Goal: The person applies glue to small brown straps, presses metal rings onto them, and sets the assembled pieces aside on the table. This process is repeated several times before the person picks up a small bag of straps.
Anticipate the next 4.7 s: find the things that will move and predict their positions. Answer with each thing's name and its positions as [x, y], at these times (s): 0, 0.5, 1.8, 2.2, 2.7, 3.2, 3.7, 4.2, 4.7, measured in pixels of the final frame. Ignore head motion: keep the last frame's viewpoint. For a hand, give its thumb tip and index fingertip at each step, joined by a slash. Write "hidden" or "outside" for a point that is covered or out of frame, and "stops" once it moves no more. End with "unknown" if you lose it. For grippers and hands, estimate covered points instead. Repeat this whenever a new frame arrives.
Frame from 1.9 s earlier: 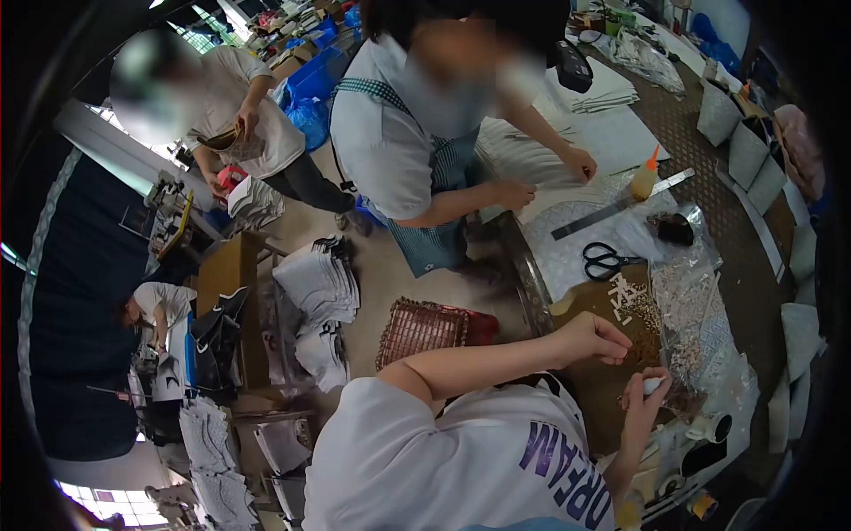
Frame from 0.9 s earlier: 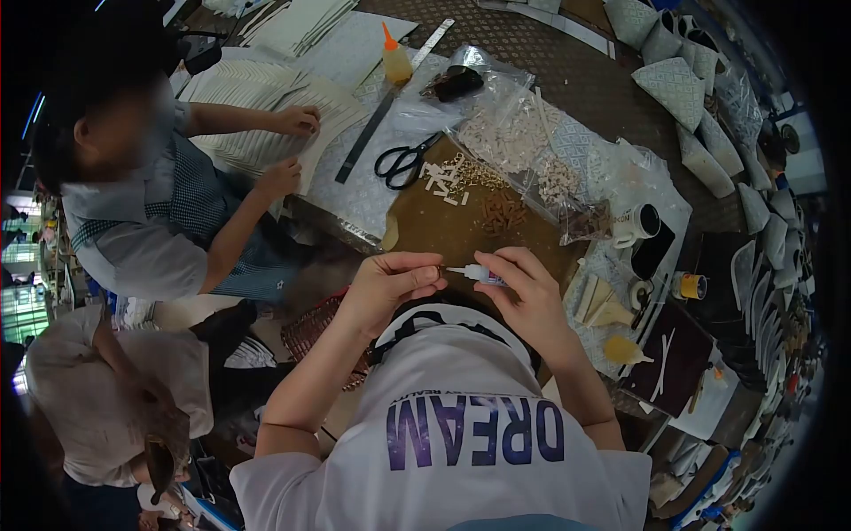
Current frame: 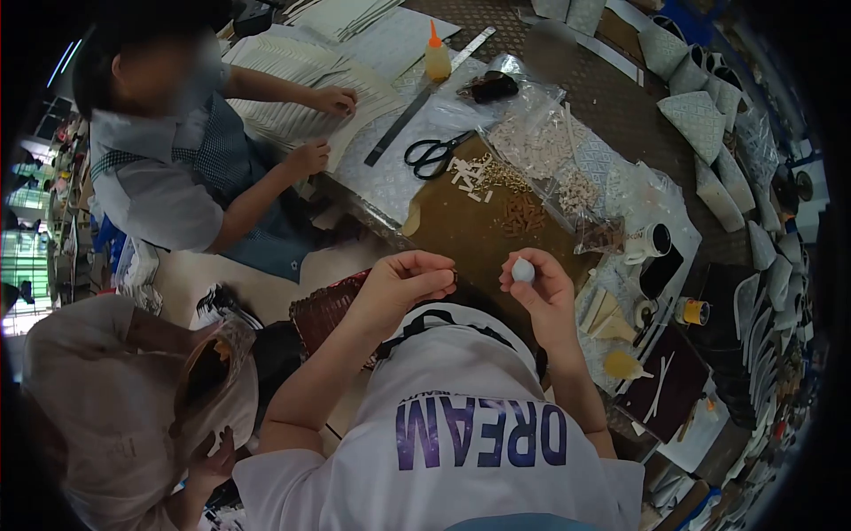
small white glue bottle: [523, 271] [525, 290] [495, 327] [498, 326] [498, 325] [497, 336] [500, 338] [491, 342] [503, 339]
left hand: [444, 276]/[448, 263] [437, 313]/[437, 304] [411, 331]/[385, 337] [412, 331]/[387, 337] [410, 331]/[385, 339] [418, 332]/[393, 341] [423, 331]/[397, 342] [441, 332]/[434, 330] [452, 339]/[453, 331]
right hand: [511, 286]/[514, 255] [512, 300]/[518, 276] [466, 321]/[468, 311] [470, 321]/[471, 310] [470, 319]/[472, 309] [467, 327]/[468, 320] [470, 327]/[470, 318] [459, 335]/[461, 320] [470, 332]/[472, 327]

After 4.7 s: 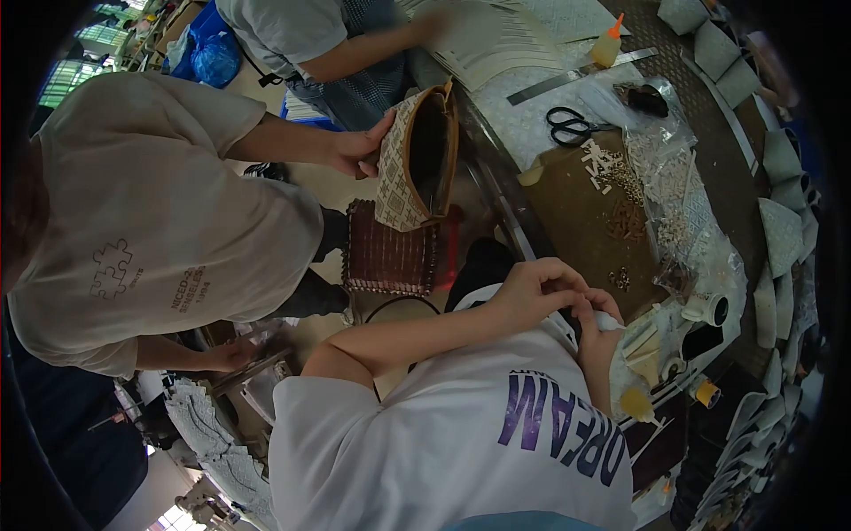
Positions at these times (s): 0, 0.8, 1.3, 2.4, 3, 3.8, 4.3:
small white glue bottle: [606, 321] [618, 327] [651, 381] [647, 356] [644, 340] [650, 309] [656, 325]
left hand: [577, 297]/[580, 291] [600, 300]/[606, 290] [599, 271]/[599, 271] [615, 194]/[613, 188] [622, 211]/[621, 203] [641, 253]/[649, 251] [613, 186]/[612, 174]
right hand: [582, 300]/[582, 297] [598, 306]/[600, 306] [658, 355]/[649, 350] [647, 330]/[643, 325] [642, 313]/[639, 307] [644, 284]/[639, 280] [652, 298]/[649, 294]

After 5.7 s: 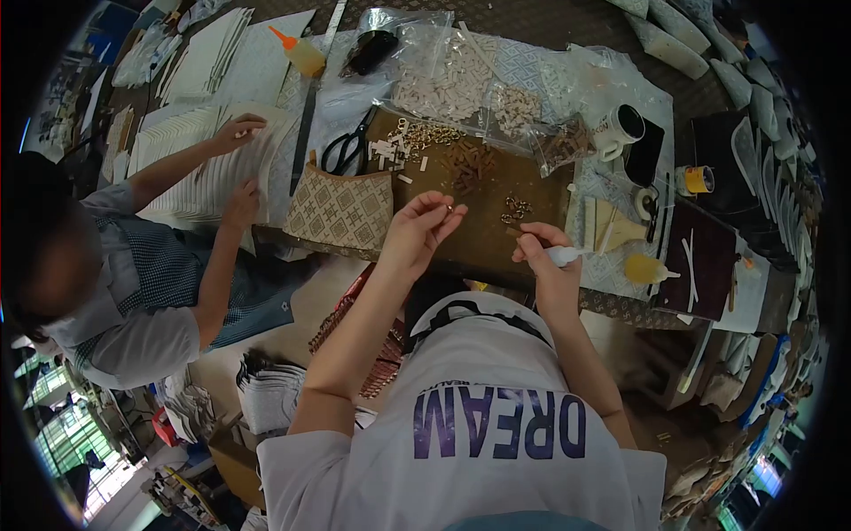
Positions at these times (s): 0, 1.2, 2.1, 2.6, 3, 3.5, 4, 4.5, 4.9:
small white glue bottle: [562, 255] [556, 294] [538, 300] [524, 284] [506, 284] [502, 285] [514, 279] [537, 271] [541, 275]
small brown strap: [512, 234] [502, 287] [487, 292] [470, 275] [463, 276] [461, 275] [459, 275] [460, 283] [462, 284]
gold metal ring: [449, 207] [499, 294] [487, 299] [471, 281] [463, 282] [461, 281] [459, 281] [464, 289] [466, 288]
left hand: [442, 206]/[442, 196] [486, 294]/[499, 278] [480, 292]/[484, 276] [461, 280]/[463, 266] [450, 280]/[456, 265] unknown
right hand: [527, 240]/[525, 228] [517, 293]/[512, 279] [500, 297]/[502, 290] [499, 295]/[516, 266] [504, 300]/[509, 270] [502, 300]/[505, 271] [509, 295]/[514, 266] [525, 283]/[531, 259] [526, 283]/[537, 266]

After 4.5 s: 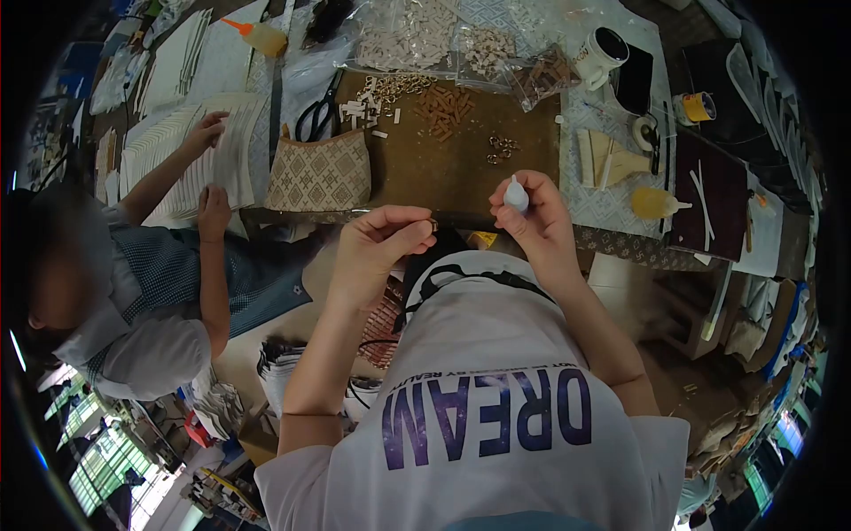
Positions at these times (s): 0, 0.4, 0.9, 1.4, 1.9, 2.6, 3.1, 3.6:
small white glue bottle: [516, 196] [521, 201] [552, 219] [547, 215] [515, 229] [580, 207] [554, 194] [526, 177]
small brown strap: [432, 223] [434, 224] [439, 224] [451, 224] [464, 225] [485, 155] [480, 147] hidden
gold metal ring: [433, 227] [437, 227] [441, 226] [453, 226] [466, 225] [486, 155] [476, 144] [476, 144]
left hand: [422, 227]/[423, 213] [426, 227]/[424, 216] [430, 222]/[402, 230] [434, 222]/[403, 232] [455, 232]/[454, 224] [478, 158]/[475, 152] [444, 138]/[435, 134] [407, 117]/[406, 112]
right hand: [503, 212]/[508, 185] [504, 211]/[515, 191] [509, 209]/[510, 200] [505, 205]/[502, 198] [477, 235]/[477, 219] [547, 194]/[552, 197] [522, 177]/[519, 173] [491, 166]/[489, 156]

